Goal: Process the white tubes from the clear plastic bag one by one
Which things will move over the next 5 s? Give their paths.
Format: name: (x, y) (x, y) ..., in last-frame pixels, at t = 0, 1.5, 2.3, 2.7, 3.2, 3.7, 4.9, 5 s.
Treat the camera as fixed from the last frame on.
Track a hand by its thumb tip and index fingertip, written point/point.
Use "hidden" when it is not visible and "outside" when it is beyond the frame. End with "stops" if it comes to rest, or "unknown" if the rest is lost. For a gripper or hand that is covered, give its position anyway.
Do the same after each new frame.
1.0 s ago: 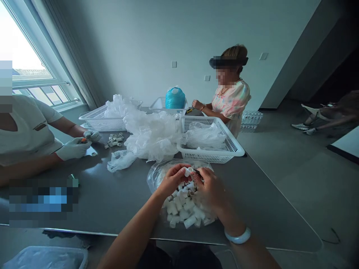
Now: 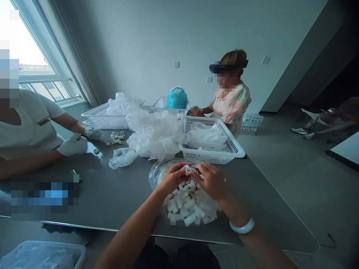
left hand: (187, 168)/(191, 166) (193, 178)/(195, 168) (195, 178)/(196, 170) (195, 178)/(193, 170) (194, 177)/(196, 168) (195, 179)/(195, 168) (192, 174)/(191, 162) (194, 177)/(193, 163)

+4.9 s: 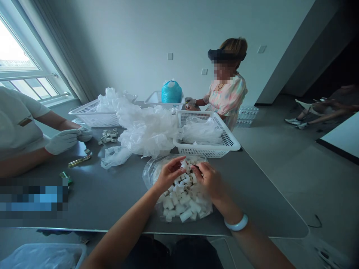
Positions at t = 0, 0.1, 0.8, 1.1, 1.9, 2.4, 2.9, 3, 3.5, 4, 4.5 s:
left hand: (186, 170)/(185, 158) (188, 173)/(187, 159) (188, 174)/(190, 165) (188, 173)/(188, 164) (184, 168)/(190, 165) (183, 168)/(189, 167) (182, 167)/(188, 168) (182, 166)/(187, 168) (183, 168)/(189, 165) stops

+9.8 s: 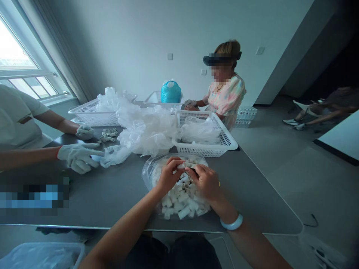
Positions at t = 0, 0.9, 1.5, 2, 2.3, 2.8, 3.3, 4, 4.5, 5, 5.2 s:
yellow-handled knife: (205, 177) (206, 176) (206, 179) (206, 175) (206, 175) (207, 174) (206, 175) (207, 176) (212, 173) (212, 178) (212, 178)
right hand: (187, 170)/(194, 176) (187, 170)/(192, 174) (186, 170)/(191, 176) (188, 169)/(194, 173) (188, 169)/(192, 172) (188, 169)/(193, 175) (187, 170)/(193, 173) (187, 169)/(191, 175) (194, 163)/(192, 167) (188, 166)/(188, 164) (186, 167)/(185, 163)

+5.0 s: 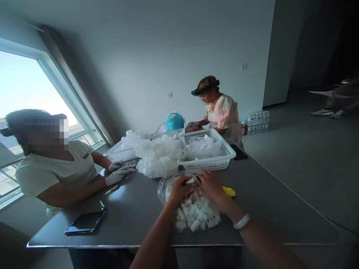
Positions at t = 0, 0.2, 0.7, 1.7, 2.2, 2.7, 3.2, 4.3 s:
small white tube: (190, 181) (190, 179) (190, 180) (187, 174) (187, 177) (182, 174) (191, 182) (192, 182)
left hand: (191, 184)/(192, 179) (191, 183)/(191, 178) (193, 183)/(192, 178) (186, 175)/(188, 172) (186, 178)/(189, 175) (184, 176)/(181, 173) (194, 187)/(192, 183) (191, 184)/(192, 185)
right hand: (196, 180)/(197, 179) (194, 182)/(193, 178) (194, 181)/(192, 178) (197, 179)/(190, 176) (194, 187)/(188, 191) (196, 175)/(193, 174) (191, 177)/(192, 182) (192, 179)/(193, 181)

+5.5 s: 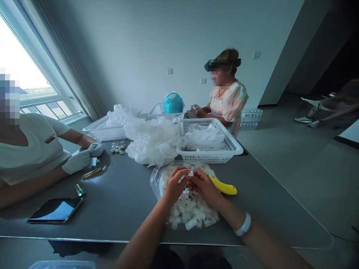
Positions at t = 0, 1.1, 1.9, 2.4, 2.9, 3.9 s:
small white tube: (190, 173) (188, 173) (191, 170) (155, 131) (178, 138) (207, 168)
thin white plastic bag: hidden hidden (152, 147) (145, 140) (159, 151) hidden
left hand: (190, 175)/(190, 172) (185, 168)/(185, 175) (169, 165)/(172, 175) (141, 133)/(142, 134) (145, 138)/(144, 140) unknown
right hand: (190, 175)/(189, 175) (191, 173)/(190, 170) (190, 169)/(189, 172) (148, 130)/(153, 131) (176, 139)/(177, 142) (204, 169)/(201, 167)

